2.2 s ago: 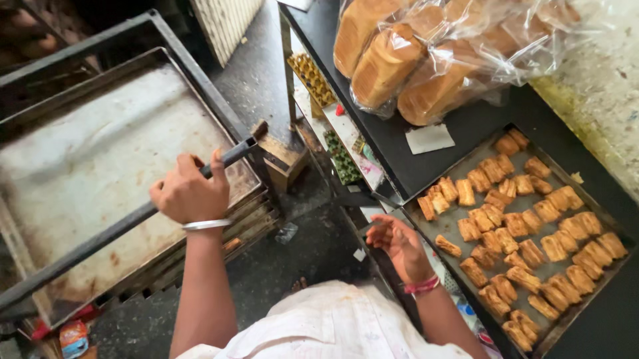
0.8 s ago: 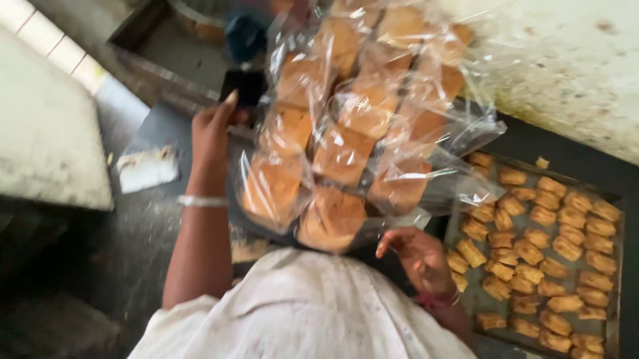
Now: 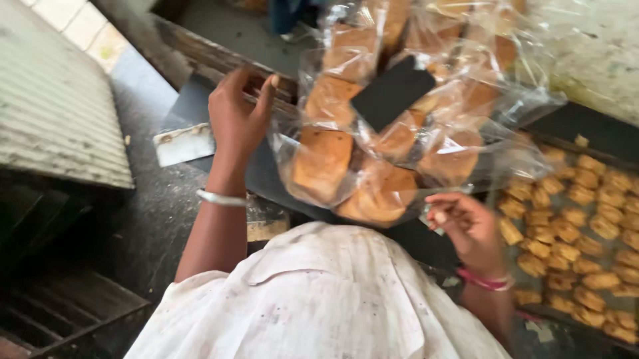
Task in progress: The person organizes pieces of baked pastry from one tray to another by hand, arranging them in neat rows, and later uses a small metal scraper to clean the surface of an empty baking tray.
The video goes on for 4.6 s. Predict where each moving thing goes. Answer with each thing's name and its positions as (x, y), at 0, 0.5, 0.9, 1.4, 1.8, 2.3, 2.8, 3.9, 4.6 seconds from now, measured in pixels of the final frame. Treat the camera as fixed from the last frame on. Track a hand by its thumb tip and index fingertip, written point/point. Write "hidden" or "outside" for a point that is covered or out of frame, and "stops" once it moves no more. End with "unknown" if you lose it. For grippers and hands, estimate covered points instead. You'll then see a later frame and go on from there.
round tin, printed packet and blue tool bunch: (252, 3) (252, 3) outside outside outside (492, 38) (504, 27) hidden hidden
small deep metal tray: (235, 35) (235, 35) (235, 35) (235, 35) (235, 35) (259, 28) (255, 33) hidden outside
left hand: (275, 88)/(266, 89) (289, 95)/(254, 64) (291, 99)/(257, 68) (291, 99)/(257, 68) (293, 101)/(258, 67) (275, 68)/(217, 45) (240, 78)/(219, 71) (454, 245)/(435, 219) outside
right hand: (438, 213)/(430, 201) (293, 60)/outside (286, 51)/outside (301, 10)/outside unknown

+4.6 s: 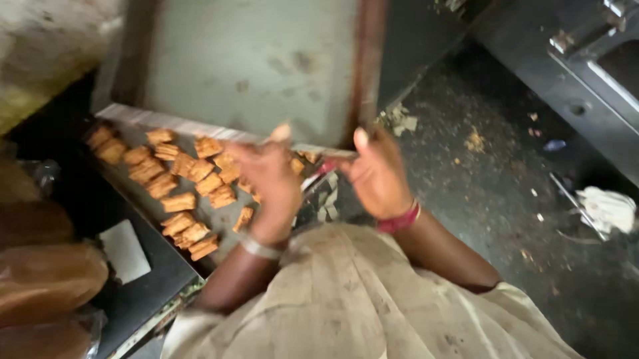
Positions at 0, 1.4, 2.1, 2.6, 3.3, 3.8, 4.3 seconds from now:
small deep metal tray: (250, 65) (272, 68) (108, 228) stops
large baking tray of pastries: (190, 179) (154, 214) (122, 207) (123, 212) (114, 254) (115, 242) (116, 248)
left hand: (280, 143)/(240, 120) (263, 222)/(254, 228) (126, 283)/(89, 285) (123, 270)/(88, 268) (182, 280)/(166, 273) (164, 285)/(142, 290) (143, 301)/(90, 308)
right hand: (373, 142)/(344, 119) (355, 56)/(354, 24) (251, 169)/(225, 150) (225, 165)/(215, 155) (203, 248)/(190, 234) (229, 238)/(225, 243) (206, 265)/(193, 255)

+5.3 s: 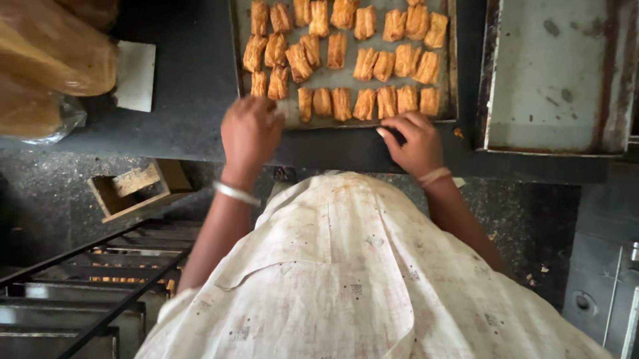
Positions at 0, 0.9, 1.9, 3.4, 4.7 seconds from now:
large baking tray of pastries: (344, 45) (355, 33) stops
long row of puff pastries: (324, 104) (303, 66) (302, 74) (314, 69) (513, 113)
left hand: (285, 112)/(273, 105) (272, 81)/(277, 50) (264, 89)/(272, 49) (305, 92)/(314, 41) (498, 105)/(509, 91)
right hand: (376, 133)/(382, 124) (334, 87)/(326, 51) (333, 97)/(326, 61) (328, 97)/(329, 46) (529, 128)/(527, 99)

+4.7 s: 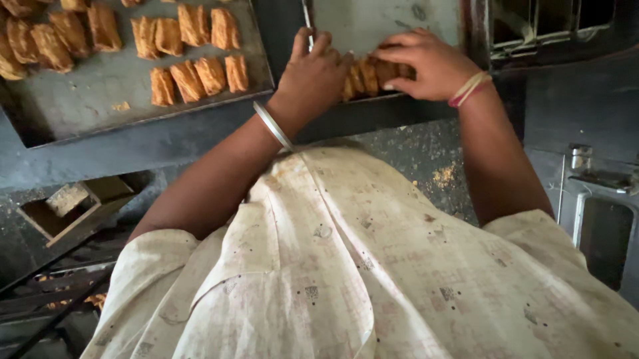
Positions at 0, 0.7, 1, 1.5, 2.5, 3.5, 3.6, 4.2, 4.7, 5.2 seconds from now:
long row of puff pastries: (364, 78) (355, 87) (346, 86) (326, 84) (325, 90) (331, 87) (335, 84) (363, 93) stops
pair of puff pastries: (224, 75) (224, 75) (224, 75) (224, 75) (224, 75) (224, 75) (224, 75) (244, 102) (256, 98) (437, 68)
pair of puff pastries: (175, 85) (175, 85) (175, 85) (175, 85) (175, 85) (175, 85) (175, 85) (195, 110) (221, 104) (207, 117)
left hand: (341, 75)/(347, 53) (313, 118)/(316, 109) (309, 127)/(309, 110) (271, 110)/(273, 85) (261, 145)/(272, 108) (207, 114)/(194, 82) (187, 116)/(170, 83) (213, 131)/(200, 88) (219, 122)/(222, 83) (209, 135)/(211, 92)
right hand: (390, 88)/(377, 54) (395, 86)/(404, 87) (382, 77)/(389, 73) (344, 48)/(346, 49) (391, 34)/(379, 26) (345, 80)/(335, 56) (345, 80)/(333, 60) (258, 117)/(247, 84) (258, 117)/(246, 74) (423, 85)/(439, 38)

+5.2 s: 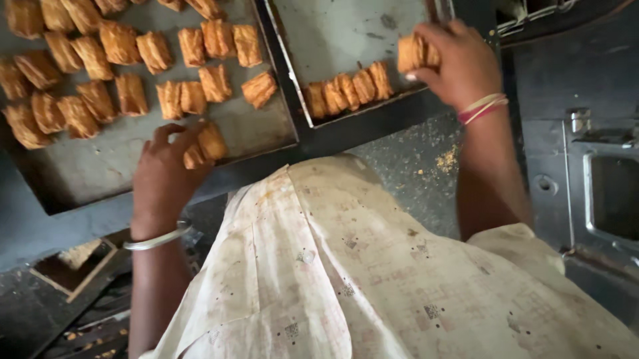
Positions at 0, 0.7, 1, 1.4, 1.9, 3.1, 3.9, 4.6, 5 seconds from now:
pair of puff pastries: (419, 53) (411, 66) (423, 66) (427, 66) hidden (415, 57) stops
pair of puff pastries: (203, 146) (184, 154) (368, 79) (401, 78) (373, 81) stops
short row of puff pastries: (194, 94) (194, 94) (194, 94) (194, 94) (194, 94) (194, 124) (247, 95) (308, 55) (307, 55)
left hand: (208, 165)/(203, 122) (195, 170)/(177, 125) (360, 101)/(367, 55) (391, 91)/(393, 41) (315, 97)/(301, 57) (205, 146)/(186, 111) (262, 114)/(240, 80) (277, 67)/(278, 48) (287, 69)/(283, 40)
right hand: (409, 73)/(415, 24) (418, 74)/(392, 53) (430, 75)/(405, 45) (421, 73)/(403, 52) (396, 72)/(390, 53) (276, 86)/(259, 59) (283, 95)/(253, 59) (335, 54)/(319, 18) (329, 49)/(320, 17)

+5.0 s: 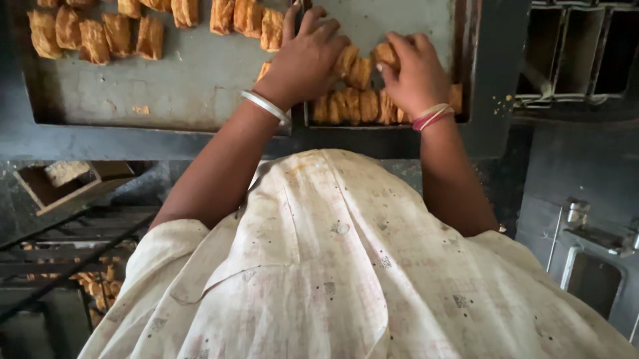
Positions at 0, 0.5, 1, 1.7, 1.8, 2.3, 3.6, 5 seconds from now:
short row of puff pastries: (359, 66) (374, 74) stops
small bunch of puff pastries: hidden hidden hidden (127, 36) (142, 60) (151, 85) (382, 63) (423, 74)
small bunch of puff pastries: (95, 38) (95, 38) (95, 38) (79, 29) (94, 56) (86, 82) (125, 69) hidden
left hand: (336, 70)/(345, 42) (334, 52)/(335, 15) (195, 50)/(192, 29) (149, 59)/(114, 5) (163, 85)/(132, 32) (134, 109)/(117, 49) (164, 94)/(126, 47) unknown
right hand: (380, 70)/(387, 38) (400, 58)/(421, 27) (273, 129)/(260, 94) (161, 65)/(132, 17) (178, 84)/(152, 41) (164, 112)/(153, 51) (378, 82)/(384, 38) (365, 68)/(359, 43)

